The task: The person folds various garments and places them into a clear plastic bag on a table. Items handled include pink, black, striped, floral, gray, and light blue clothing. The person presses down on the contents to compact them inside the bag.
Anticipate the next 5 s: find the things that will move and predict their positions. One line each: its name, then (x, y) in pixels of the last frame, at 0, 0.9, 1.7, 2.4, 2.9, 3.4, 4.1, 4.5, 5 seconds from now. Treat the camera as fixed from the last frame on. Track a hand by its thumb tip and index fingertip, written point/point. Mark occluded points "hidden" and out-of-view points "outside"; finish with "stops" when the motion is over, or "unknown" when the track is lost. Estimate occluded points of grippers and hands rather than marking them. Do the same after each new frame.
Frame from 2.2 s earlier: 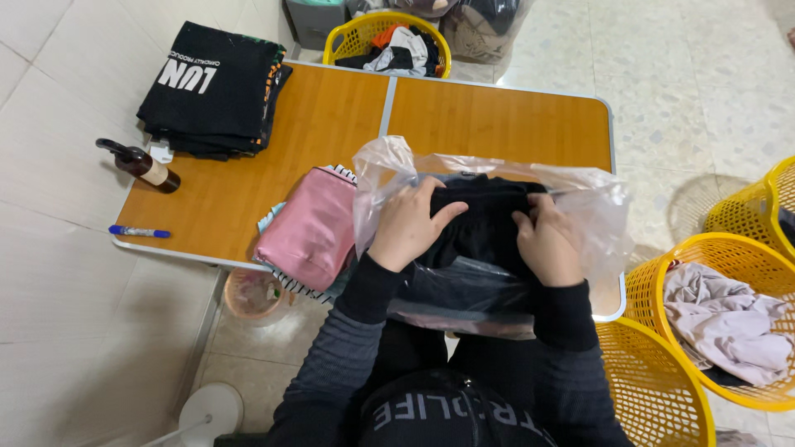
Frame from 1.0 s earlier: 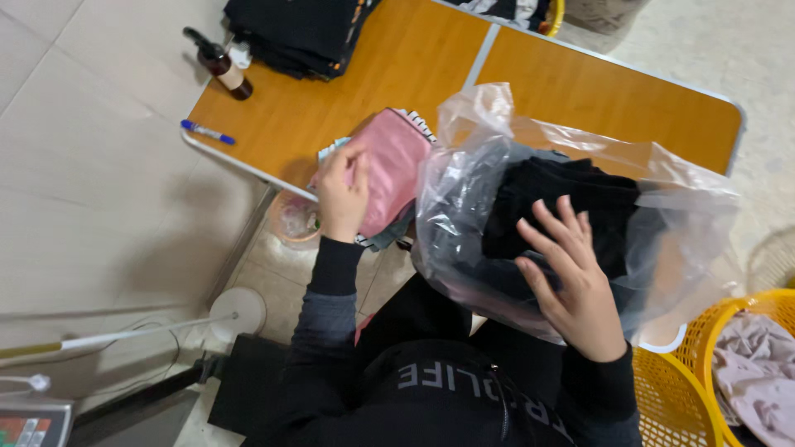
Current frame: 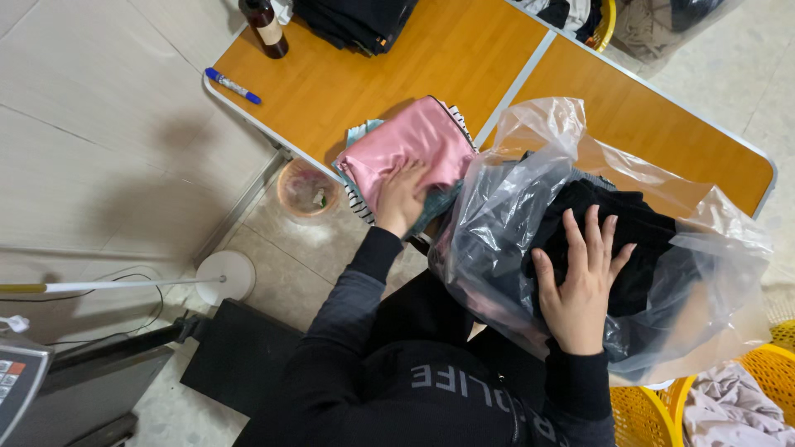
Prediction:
pink satin garment: (407, 150) (414, 143) (408, 140) (354, 108) outside (635, 267) (632, 270) (612, 262) (616, 276)
clear plastic bag: (599, 248) (599, 248) (599, 248) (599, 248) (607, 283) (602, 291) (657, 304) stops
left hand: (424, 185)/(425, 163) (411, 159)/(409, 150) (424, 160)/(417, 141) (344, 103)/(345, 98) (552, 72)/(538, 56) (599, 307)/(642, 301) (572, 329)/(605, 310) (565, 341)/(628, 296) (608, 282)/(642, 221)
right hand: (534, 253)/(568, 215) (533, 254)/(566, 215) (534, 252)/(568, 213) (553, 260)/(587, 223) (700, 316)/(761, 299) (731, 344)/(759, 320) (661, 339)/(739, 299) (617, 335)/(657, 293) (666, 336)/(707, 307)

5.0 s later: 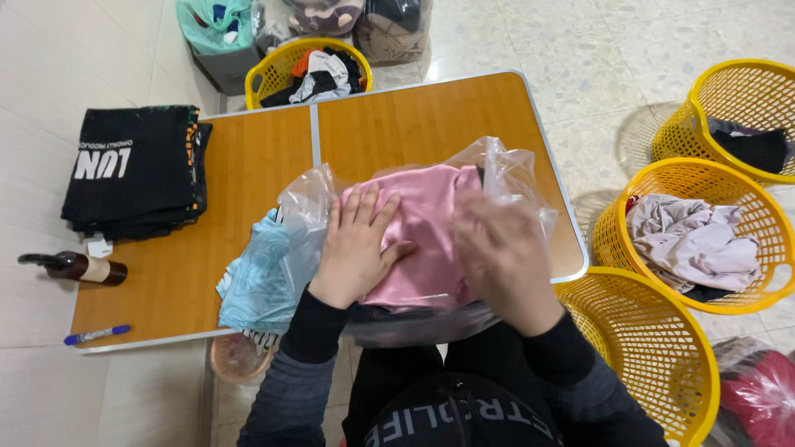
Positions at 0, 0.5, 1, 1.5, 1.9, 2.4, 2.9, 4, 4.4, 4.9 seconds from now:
clear plastic bag: (416, 242) (421, 243) (418, 242) (421, 235) (419, 234) (425, 231) (426, 232) (429, 226) stops
left hand: (416, 242)/(396, 187) (471, 241)/(481, 192) (437, 229)/(435, 180) (319, 232)/(280, 204) (290, 253)/(297, 251) (296, 264)/(312, 256) (279, 258)/(295, 232) (331, 292)/(333, 275) (274, 303)/(282, 276) (235, 289)/(231, 279)
right hand: (463, 247)/(451, 214) (513, 189)/(514, 172) (476, 201)/(494, 164) (380, 270)/(365, 233) (364, 193)/(363, 172) (356, 208)/(360, 195) (358, 288)/(341, 212) (474, 236)/(477, 210) (451, 274)/(448, 259) (361, 236)/(348, 203)

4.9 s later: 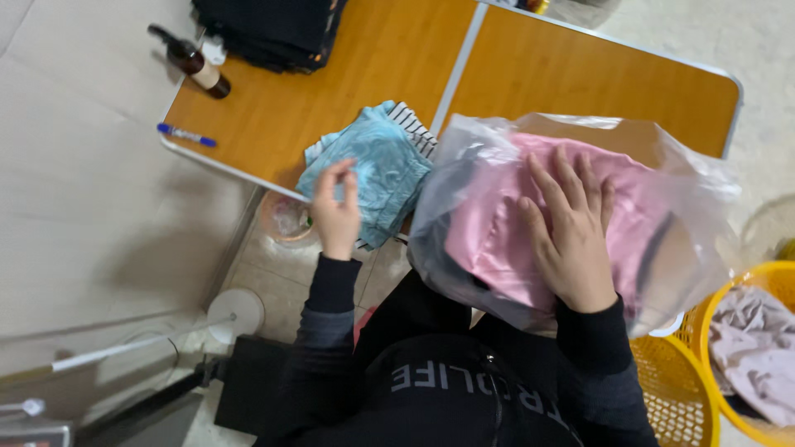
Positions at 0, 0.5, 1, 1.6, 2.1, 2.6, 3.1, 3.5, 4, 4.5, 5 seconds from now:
light blue swirl-patterned shorts: (373, 171) (373, 171) (354, 166) (356, 161) (331, 150) (268, 94) (754, 169) (636, 220) (623, 233) (604, 235) (572, 237)
clear plastic bag: (562, 223) (562, 223) (562, 223) (562, 223) (562, 223) (562, 223) (561, 238) (571, 240) (585, 241) (574, 238) (580, 232)
left hand: (352, 174)/(352, 163) (417, 207)/(388, 173) (408, 196)/(390, 170) (389, 171)/(371, 171) (314, 166)/(323, 157) (205, 83)/(251, 50) (605, 243)/(652, 177) (579, 284)/(592, 246) (569, 322)/(592, 287) (634, 284)/(713, 228) (601, 295)/(650, 249)
right hand: (525, 205)/(532, 162) (520, 208)/(538, 169) (525, 208)/(542, 169) (525, 206)/(541, 169) (532, 201)/(547, 157) (635, 250)/(659, 229) (696, 283)/(766, 232) (706, 298)/outside (707, 303)/outside (701, 292)/outside (699, 264)/outside

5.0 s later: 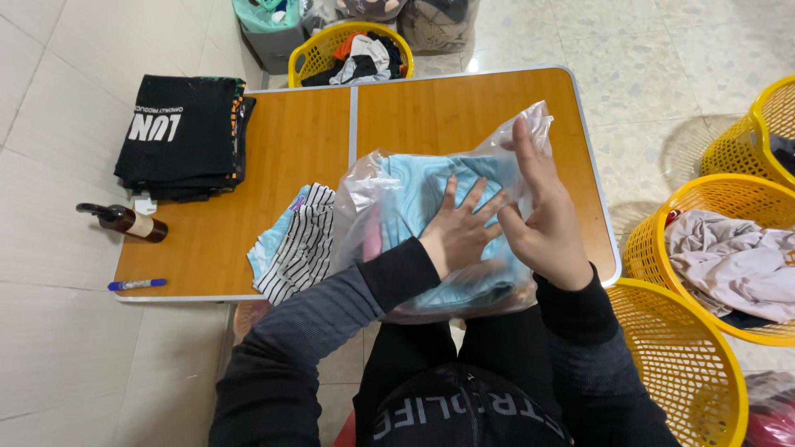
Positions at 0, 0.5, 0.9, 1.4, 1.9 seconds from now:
light blue swirl-patterned shorts: (450, 230) (451, 226) (452, 226) (449, 226) (427, 227)
left hand: (502, 265)/(514, 211) (464, 252)/(430, 170) (461, 251)/(435, 175) (461, 286)/(488, 221) (240, 232)/(264, 187)
right hand: (511, 207)/(525, 118) (522, 215)/(532, 125) (544, 214)/(539, 137) (535, 219)/(553, 145) (605, 186)/(580, 157)

